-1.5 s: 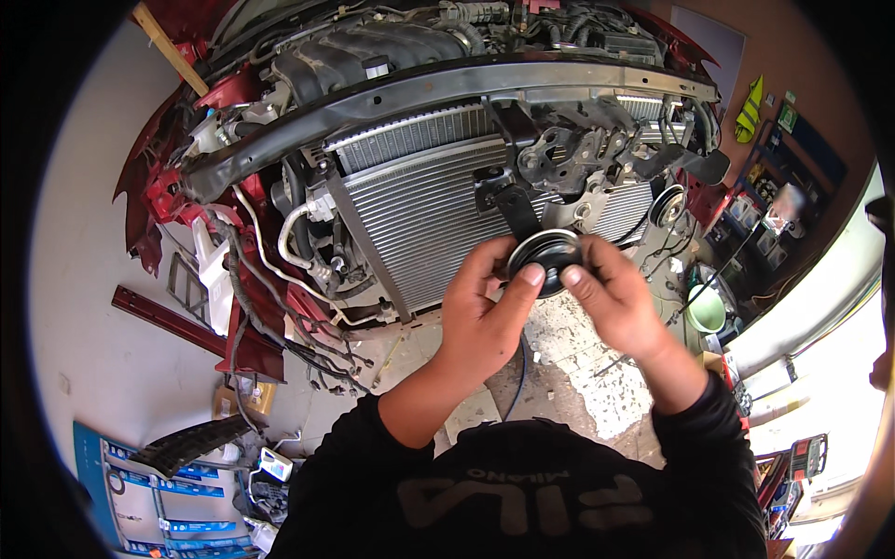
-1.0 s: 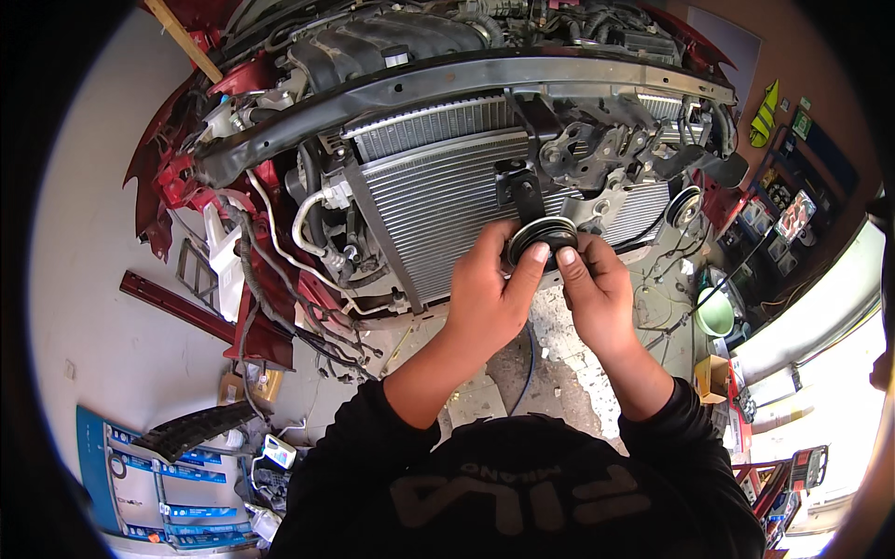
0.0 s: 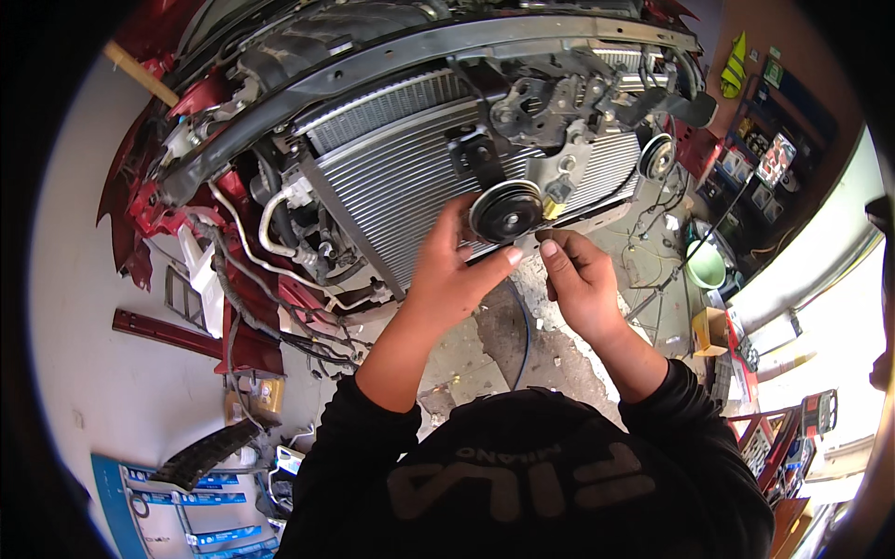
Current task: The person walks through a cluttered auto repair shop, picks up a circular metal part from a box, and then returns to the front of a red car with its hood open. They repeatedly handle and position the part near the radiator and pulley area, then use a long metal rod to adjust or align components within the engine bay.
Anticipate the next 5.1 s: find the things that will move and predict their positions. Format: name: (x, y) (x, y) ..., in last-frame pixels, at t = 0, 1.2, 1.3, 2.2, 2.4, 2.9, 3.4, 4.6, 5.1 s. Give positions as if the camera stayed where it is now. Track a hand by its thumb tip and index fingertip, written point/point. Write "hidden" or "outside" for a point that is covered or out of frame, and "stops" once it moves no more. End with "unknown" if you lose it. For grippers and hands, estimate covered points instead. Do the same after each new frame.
round black car horn with bracket: (508, 212) (496, 214) (496, 213) (493, 208) (491, 209) (499, 214) (510, 210) (513, 281) (459, 257)
round black car horn with bracket: (657, 157) (657, 157) (657, 157) (639, 167) (646, 163) stops
left hand: (517, 250)/(490, 198) (508, 215)/(484, 185) (508, 214)/(486, 183) (501, 209)/(487, 187) (499, 211)/(485, 184) (513, 218)/(489, 185) (524, 215)/(506, 188) (533, 291)/(512, 248) (477, 271)/(452, 234)
right hand: (544, 248)/(537, 248) (578, 320)/(576, 319) (580, 316)/(579, 315) (609, 191)/(648, 169) (617, 187)/(660, 151) (618, 249)/(622, 234) (585, 311)/(577, 303) (523, 299)/(520, 275) (473, 273)/(454, 263)

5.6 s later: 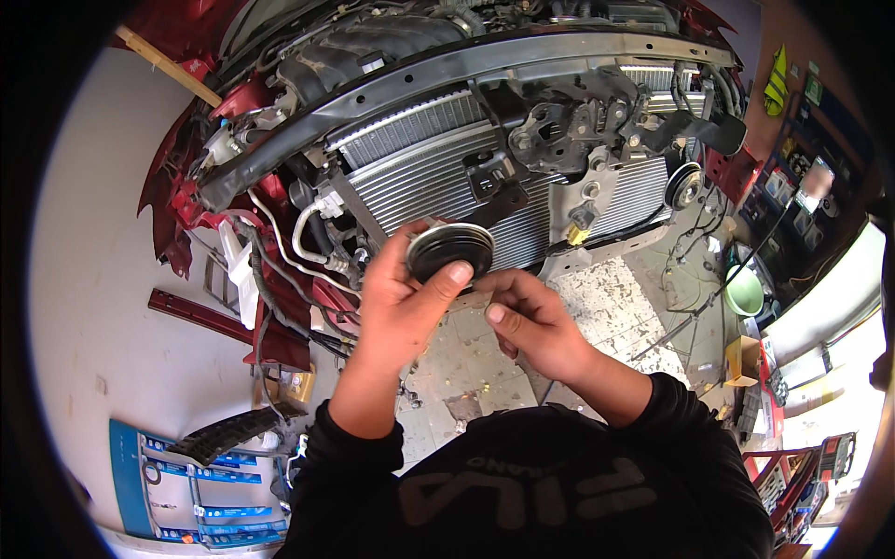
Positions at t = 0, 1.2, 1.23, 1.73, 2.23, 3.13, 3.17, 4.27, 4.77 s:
round black car horn with bracket: (450, 253) (502, 248) (501, 247) (461, 234) (433, 201) (529, 235) (529, 236) (544, 229) (529, 233)
left hand: (462, 266)/(447, 227) (522, 252)/(502, 233) (520, 252)/(500, 232) (482, 247)/(461, 221) (454, 217)/(442, 191) (553, 238)/(543, 220) (554, 238)/(543, 222) (562, 229)/(548, 213) (558, 235)/(540, 219)
right hand: (489, 308)/(480, 286) (527, 244)/(525, 188) (526, 245)/(525, 189) (519, 255)/(523, 201) (527, 246)/(530, 196) (533, 236)/(530, 181) (533, 236)/(529, 182) (584, 227)/(577, 209) (529, 201)/(530, 184)

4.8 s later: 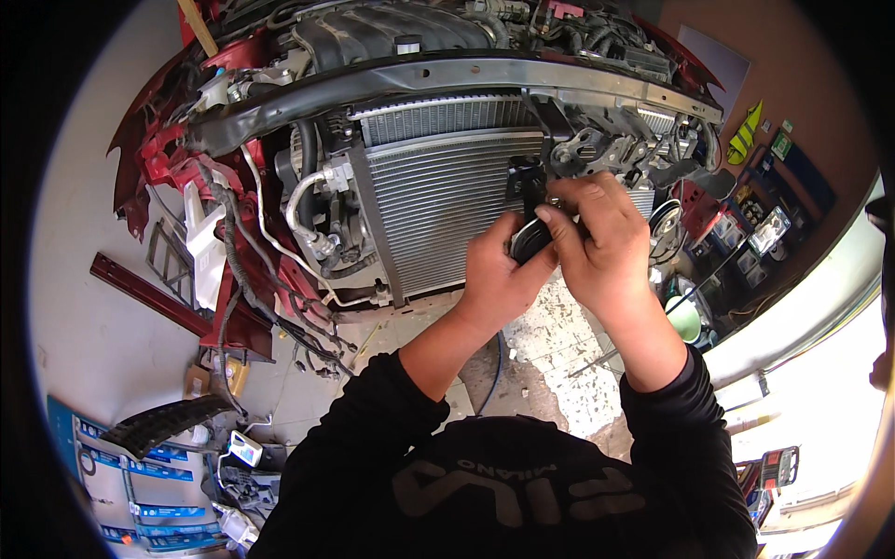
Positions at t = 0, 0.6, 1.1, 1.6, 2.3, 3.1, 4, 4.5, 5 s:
round black car horn with bracket: (531, 239) (528, 242) (535, 240) (520, 244) (501, 253) (582, 243) (542, 242) stops
left hand: (560, 244)/(543, 228) (560, 249)/(540, 236) (556, 248)/(541, 231) (545, 244)/(535, 225) (548, 267)/(541, 243) (463, 269)/(523, 233) (421, 270)/(445, 246) (464, 409)/(446, 405) (473, 400)/(463, 394)
right hand: (551, 209)/(558, 194) (534, 195)/(549, 176) (532, 224)/(555, 193) (534, 208)/(561, 199) (541, 209)/(549, 204) (594, 370)/(598, 368) (594, 373)/(598, 368) (628, 261)/(620, 242) (635, 238)/(629, 227)

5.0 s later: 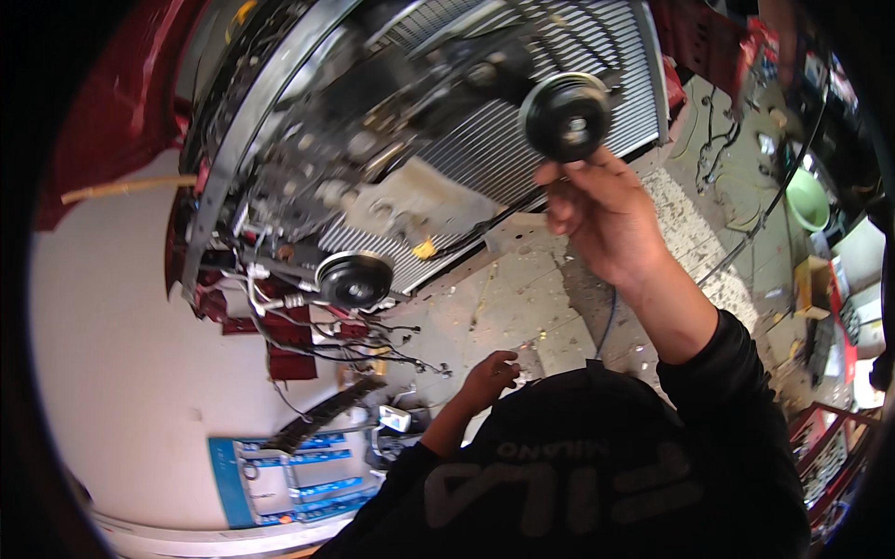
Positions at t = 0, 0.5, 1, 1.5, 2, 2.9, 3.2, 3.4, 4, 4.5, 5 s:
round black car horn with bracket: (566, 117) (566, 117) (566, 117) (566, 117) (548, 140) (540, 144) (528, 153) (523, 158) (517, 157) (520, 155) (532, 155)
black wire with connector: hidden hidden hidden hidden (533, 51) (533, 51) (533, 51) (533, 51) (533, 51) (533, 51) (583, 43)
left hand: (516, 368)/(515, 359) (511, 370)/(515, 366) (504, 373)/(508, 370) (499, 369)/(504, 364) (561, 334)/(559, 314) (562, 151)/(544, 124) (541, 157)/(532, 135) (528, 155)/(525, 136) (513, 148)/(521, 135) (511, 158)/(521, 140) (499, 160)/(527, 151)
right hand: (577, 160)/(561, 146) (612, 133)/(595, 148) (614, 139)/(589, 137) (649, 147)/(634, 51) (565, 176)/(568, 77) (569, 173)/(567, 85) (552, 178)/(561, 99) (542, 181)/(556, 106) (541, 180)/(554, 108) (575, 161)/(586, 90) (574, 85)/(587, 105)

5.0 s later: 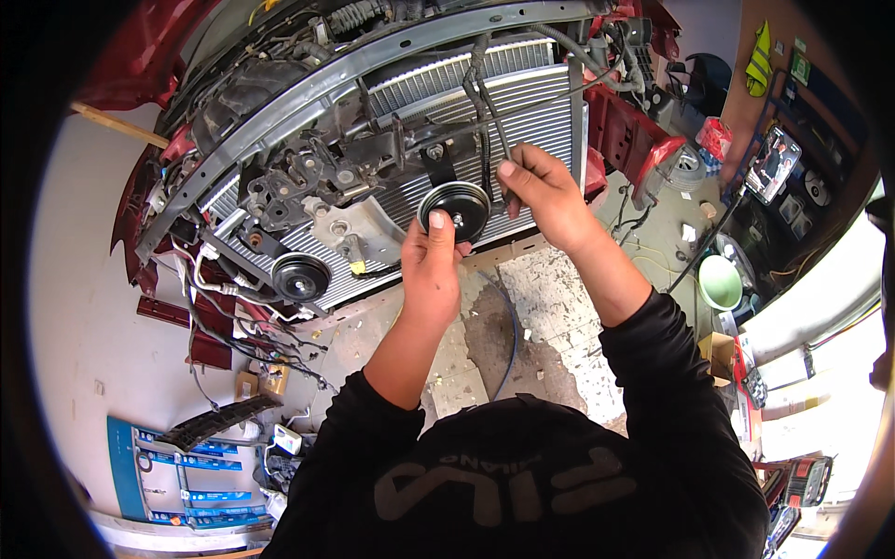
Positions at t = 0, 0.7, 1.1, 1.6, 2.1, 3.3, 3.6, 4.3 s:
round black car horn with bracket: (454, 212) (459, 212) (473, 206) (483, 200) (468, 207) (487, 190) (496, 176) (492, 180)
black wire with connector: (505, 147) (503, 139) (501, 107) (511, 102) (496, 117) stops
left hand: (430, 212)/(453, 209) (437, 214)/(458, 209) (462, 211)/(478, 205) (480, 214)/(487, 206) (463, 222)/(466, 204) (480, 241)/(476, 211) (459, 214)/(467, 197) (463, 170)/(481, 174)
right hand: (500, 166)/(506, 182) (502, 170)/(510, 177) (493, 110)/(476, 118) (505, 108)/(506, 117) (504, 167)/(527, 138) (485, 214)/(487, 150) (509, 195)/(483, 136) (505, 200)/(481, 140)

